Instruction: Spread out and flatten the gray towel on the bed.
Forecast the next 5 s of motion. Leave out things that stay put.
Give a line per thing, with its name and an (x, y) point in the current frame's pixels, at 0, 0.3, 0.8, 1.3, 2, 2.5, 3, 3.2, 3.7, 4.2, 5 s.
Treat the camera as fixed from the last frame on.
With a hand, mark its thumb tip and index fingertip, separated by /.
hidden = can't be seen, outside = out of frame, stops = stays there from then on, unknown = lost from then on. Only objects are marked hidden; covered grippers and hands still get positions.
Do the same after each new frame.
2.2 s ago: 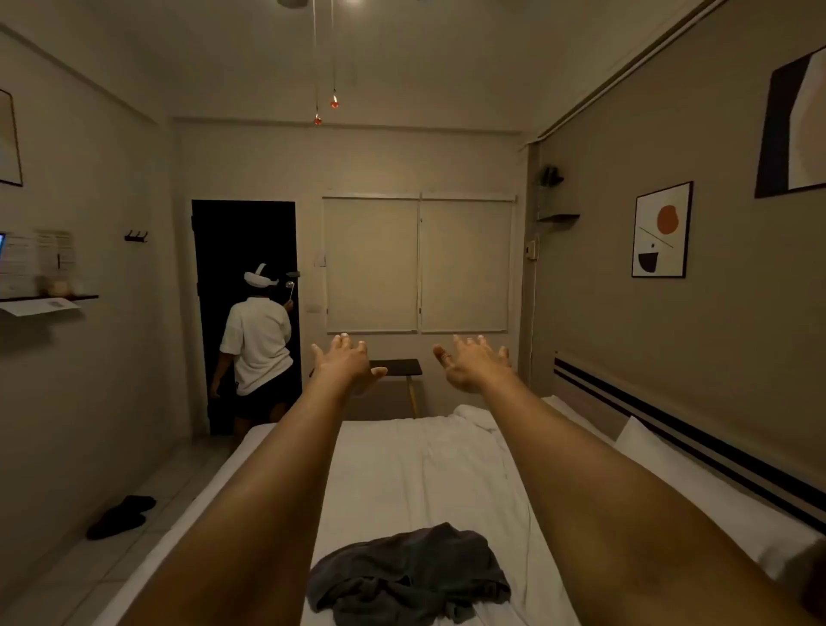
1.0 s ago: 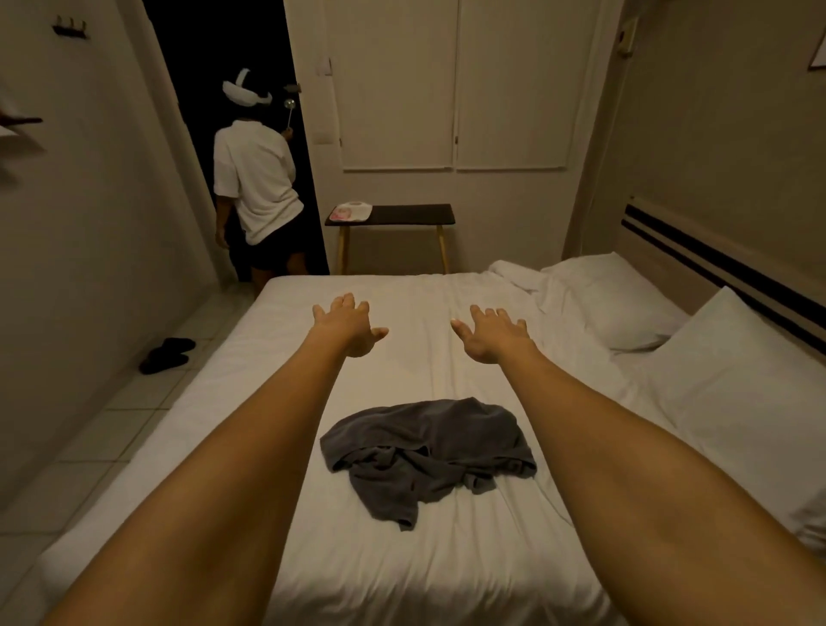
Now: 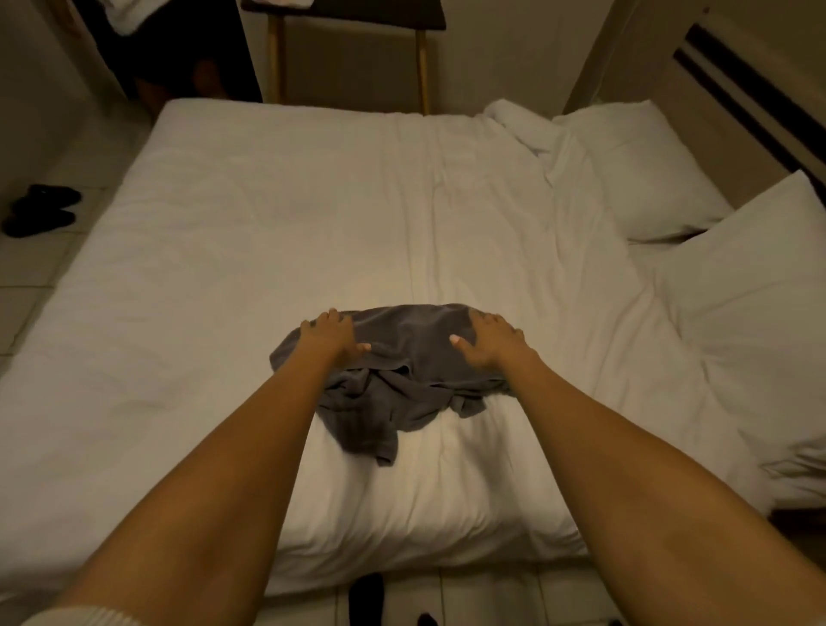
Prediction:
gray towel: (398, 364) (398, 364) (398, 364) (399, 363) (398, 355) (400, 360) (408, 362) (405, 364) (411, 398) (416, 418) (452, 68)
left hand: (370, 345)/(346, 315) (364, 381)/(346, 353) (366, 371)/(351, 341) (359, 352)/(349, 327) (333, 345)/(324, 313) (294, 354)/(287, 328) (306, 356)/(303, 330) (317, 370)/(316, 340) (334, 440)/(334, 402) (326, 495)/(327, 452) outside
right hand: (452, 336)/(474, 308) (439, 373)/(457, 348) (441, 378)/(447, 350) (436, 384)/(435, 350) (470, 351)/(471, 320) (501, 360)/(507, 336) (499, 367)/(501, 342) (493, 366)/(492, 339) (488, 416)/(478, 379) (513, 467)/(499, 429) outside

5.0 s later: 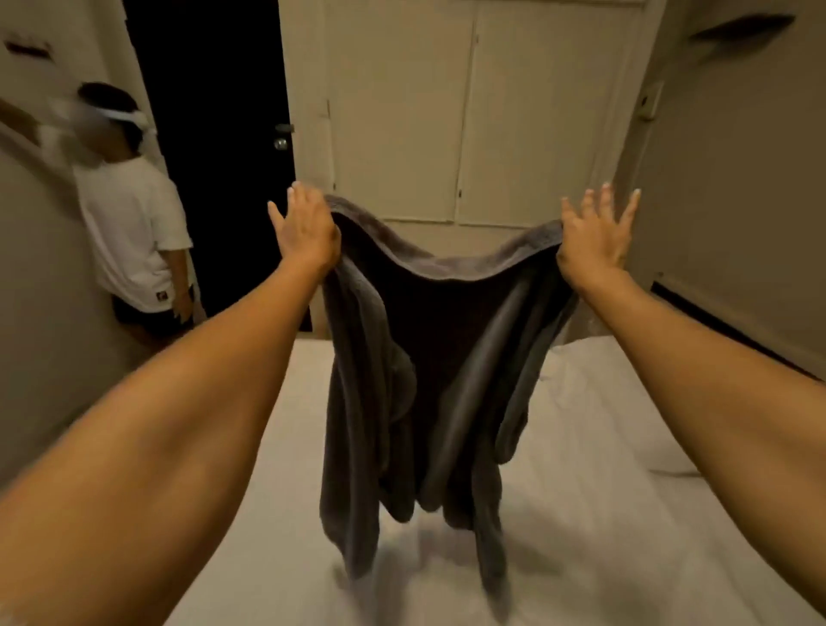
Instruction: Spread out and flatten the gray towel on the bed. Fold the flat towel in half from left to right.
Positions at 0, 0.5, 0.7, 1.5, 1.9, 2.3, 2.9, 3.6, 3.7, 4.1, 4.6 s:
gray towel: (432, 374) (425, 387) (420, 478) (381, 615) (380, 614) outside outside outside outside outside outside
left hand: (319, 220)/(307, 185) (216, 323)/(207, 279) (199, 486)/(204, 442) outside outside outside outside outside outside outside outside
right hand: (567, 242)/(572, 197) (624, 352)/(624, 310) (619, 498)/(610, 454) outside outside outside outside outside outside outside outside

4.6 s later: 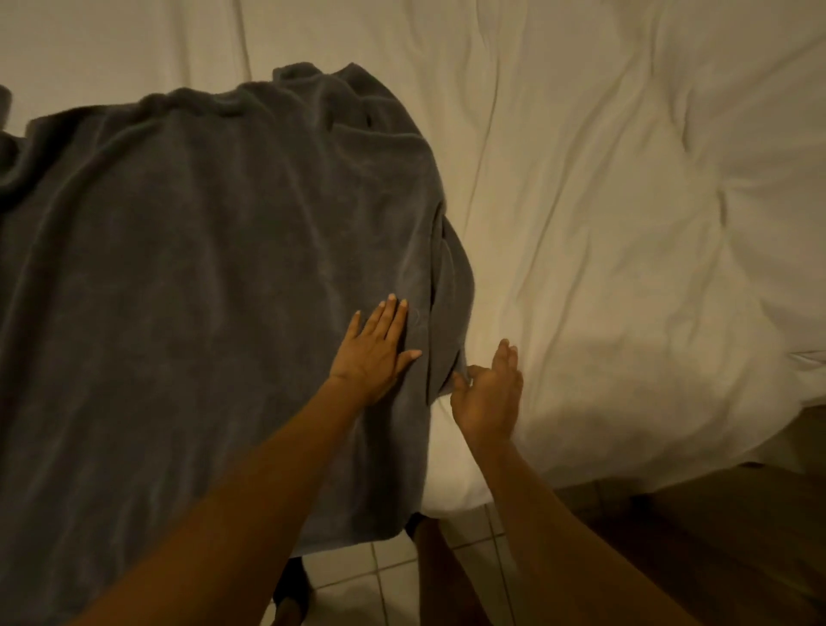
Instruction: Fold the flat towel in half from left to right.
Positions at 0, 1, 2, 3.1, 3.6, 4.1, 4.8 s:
gray towel: (194, 316) (251, 288) (261, 238) (410, 310) (412, 309) (322, 292) (322, 292)
left hand: (419, 345)/(403, 296) (530, 305)/(541, 287) (468, 243)/(474, 245) (595, 97)/(583, 87) (578, 198)/(575, 154) (525, 245)/(522, 203) (344, 403)/(334, 353)
right hand: (461, 369)/(468, 372) (623, 386)/(614, 400) (588, 366)/(587, 365) (689, 381)/(693, 386) (651, 373)/(694, 357) (594, 354)/(620, 326) (466, 454)/(491, 422)

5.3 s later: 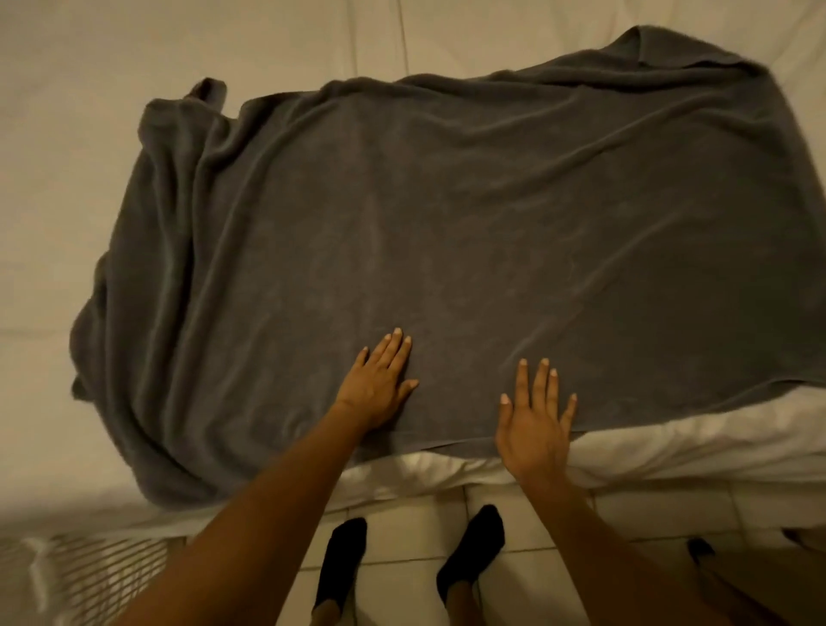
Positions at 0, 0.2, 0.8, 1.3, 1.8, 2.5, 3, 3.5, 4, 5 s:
gray towel: (439, 258) (439, 258) (439, 258) (439, 258) (439, 258) (449, 279) (500, 275) (480, 280) stops
left hand: (417, 376)/(406, 334) (416, 376)/(407, 334) (318, 352)/(316, 309) (137, 327)/(144, 291) (90, 308)/(99, 270) (117, 274)/(126, 238) (205, 217)/(217, 194) (216, 238)/(233, 212) (210, 253)/(215, 237) (196, 229)/(207, 218)
right hand: (507, 396)/(527, 365) (503, 395)/(525, 364) (418, 394)/(438, 365) (244, 390)/(279, 365) (88, 380)/(114, 349) (155, 365)/(140, 323) (301, 318)/(317, 282) (239, 285)/(265, 251) (249, 275)/(274, 250) (232, 281)/(248, 254)

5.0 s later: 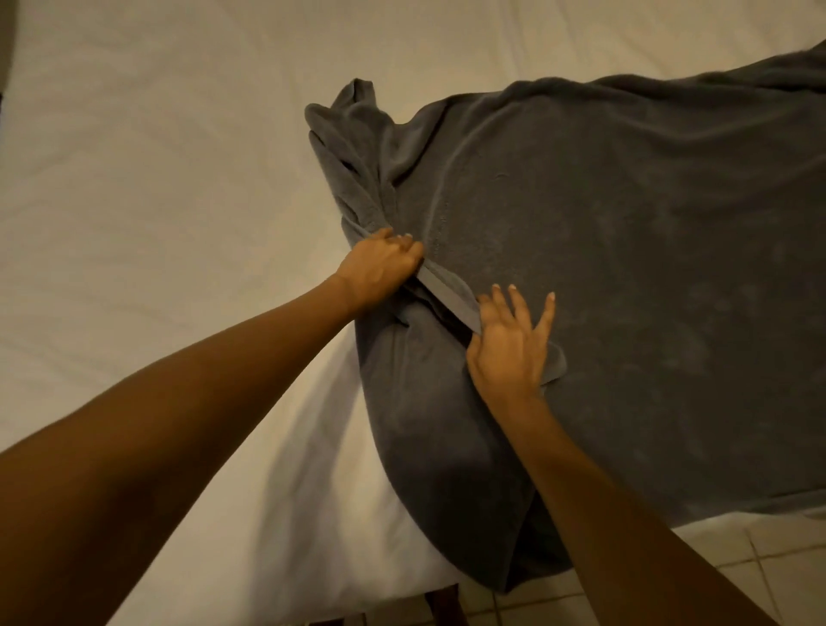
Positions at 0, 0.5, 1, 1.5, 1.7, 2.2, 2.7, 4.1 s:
gray towel: (607, 297) (612, 296) (610, 282) (578, 296) (566, 291) (478, 296) (461, 287) (648, 273)
left hand: (408, 260)/(412, 246) (384, 190)/(381, 129) (300, 151)/(297, 86) (237, 229)/(267, 200) (198, 231)/(221, 194) (41, 160)/(52, 123) (120, 225)/(130, 190) outside
right hand: (475, 324)/(485, 289) (514, 325)/(523, 281) (537, 314)/(540, 289) (407, 392)/(417, 342) (325, 445)/(357, 405) (33, 510)/(96, 467) (118, 496)/(165, 436) (545, 385)/(656, 300)

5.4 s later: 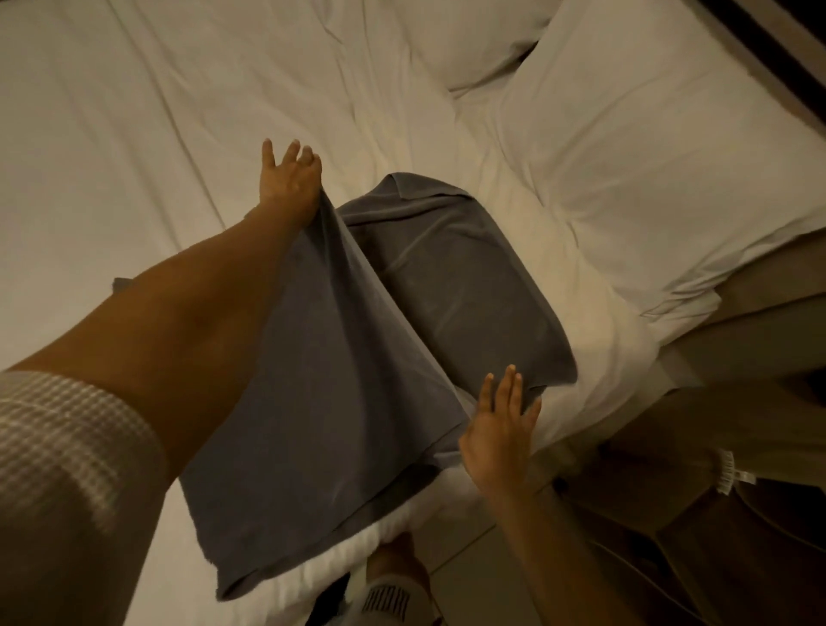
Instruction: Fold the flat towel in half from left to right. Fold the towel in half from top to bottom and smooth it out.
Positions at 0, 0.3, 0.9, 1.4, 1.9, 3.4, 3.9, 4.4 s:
gray towel: (361, 374) (377, 346) (446, 312) (439, 310) (404, 287) (436, 349) (427, 344) (423, 344)
left hand: (311, 193)/(311, 156) (372, 178)/(372, 147) (486, 152)/(494, 121) (487, 227)/(484, 203) (485, 245)/(473, 222) (455, 457)/(420, 429) (392, 468)/(382, 434) (360, 471)/(334, 439)
right hand: (461, 417)/(493, 367) (516, 374)/(545, 333) (591, 348)/(617, 321) (549, 349)/(559, 324) (562, 364)/(573, 340) (609, 397)/(606, 387) (535, 410)/(523, 368) (556, 376)/(542, 343)

